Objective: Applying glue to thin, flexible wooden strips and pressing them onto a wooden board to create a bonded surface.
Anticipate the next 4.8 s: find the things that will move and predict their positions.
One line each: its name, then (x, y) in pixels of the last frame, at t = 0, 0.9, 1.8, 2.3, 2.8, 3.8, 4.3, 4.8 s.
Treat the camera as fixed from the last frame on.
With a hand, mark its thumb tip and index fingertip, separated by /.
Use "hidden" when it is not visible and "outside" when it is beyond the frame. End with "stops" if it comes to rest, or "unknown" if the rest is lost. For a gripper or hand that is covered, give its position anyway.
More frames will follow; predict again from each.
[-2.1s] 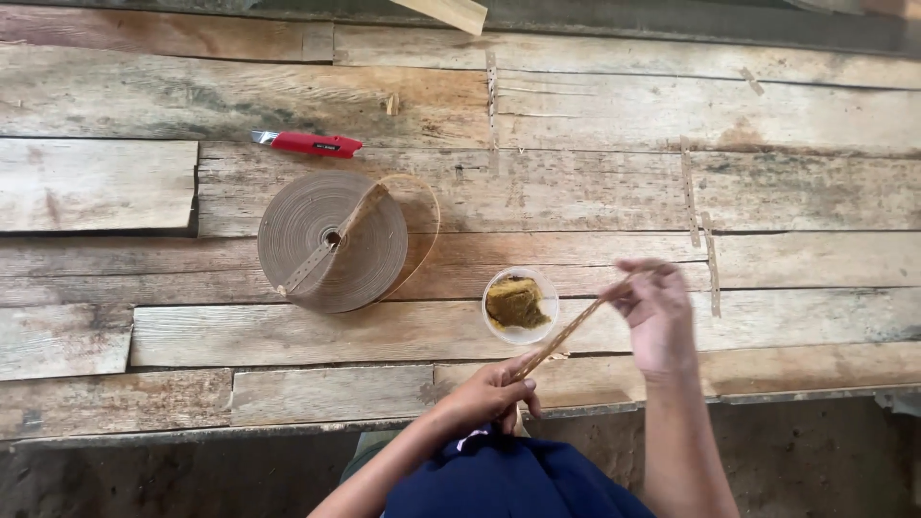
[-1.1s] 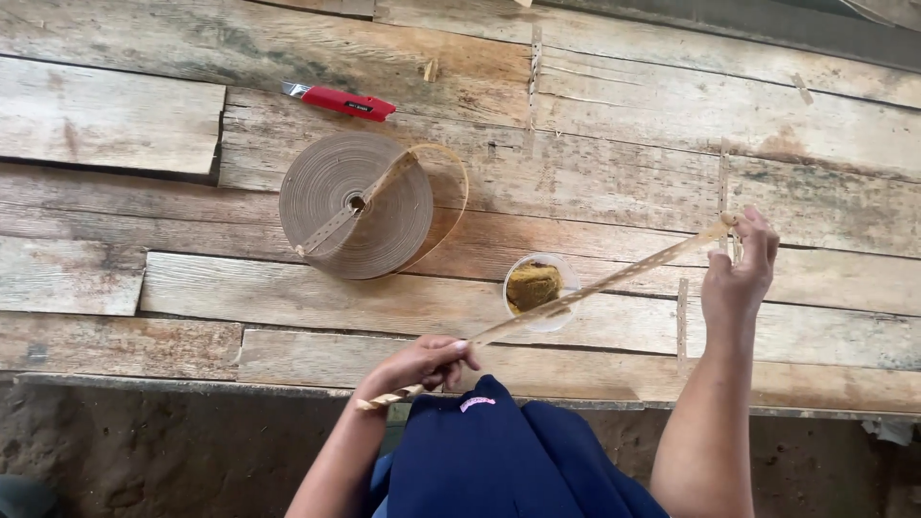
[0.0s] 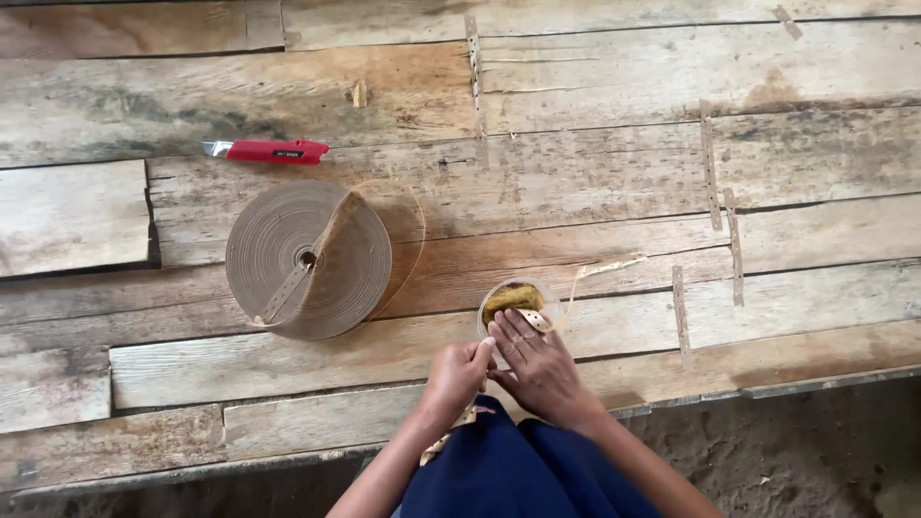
perforated brown tape strip: (535, 321) (487, 426) (465, 458) (436, 450) (443, 470) (437, 426) (438, 423) (439, 430)
left hand: (494, 343)/(496, 372) outside (434, 414)/(453, 406) (421, 439)/(422, 431) (448, 438)/(439, 427) (433, 376)/(427, 374) (437, 372)/(415, 355) (435, 382)/(437, 375)
right hand: (484, 372)/(490, 328) (507, 365)/(497, 317) (475, 451)/(451, 439) (422, 497)/(425, 481) (441, 506)/(438, 509) (434, 437)/(433, 455) (434, 437)/(433, 455) (438, 446)/(432, 455)

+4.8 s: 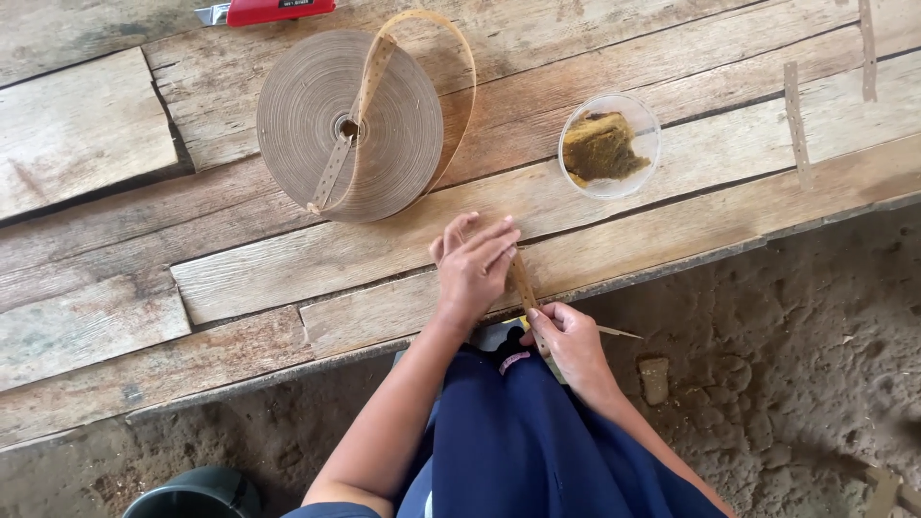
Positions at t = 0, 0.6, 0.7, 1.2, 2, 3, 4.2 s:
perforated brown tape strip: (528, 295) (527, 301) (528, 301) (532, 312) (583, 287) (680, 305) (329, 333)
left hand: (514, 245)/(517, 236) (527, 265)/(520, 231) (529, 274)/(520, 233) (533, 302)/(520, 232) (532, 300)/(517, 231) (560, 226)/(537, 178) (300, 344)/(306, 296)
right hand: (530, 311)/(524, 323) (528, 313)/(524, 328) (528, 314)/(524, 328) (533, 320)/(529, 333) (593, 301)/(593, 309) (706, 317)/(693, 304) (352, 354)/(344, 338)

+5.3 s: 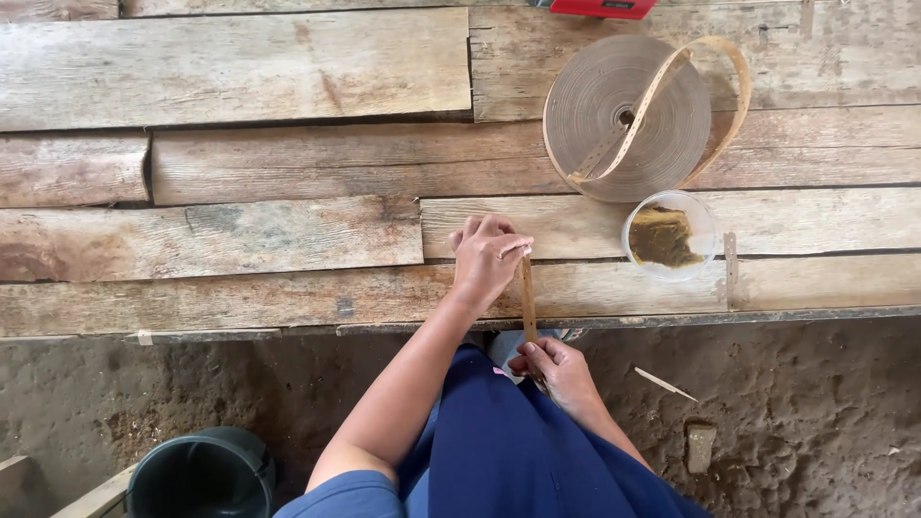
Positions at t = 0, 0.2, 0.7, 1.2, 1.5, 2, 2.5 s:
perforated brown tape strip: (528, 298) (528, 298) (528, 297) (527, 299) (527, 292) (527, 306) (529, 320)
left hand: (527, 249)/(529, 243) (525, 250)/(530, 245) (525, 249)/(531, 244) (528, 247)/(517, 205) (524, 234)/(521, 227) (531, 273)/(536, 248) (536, 296)/(534, 251)

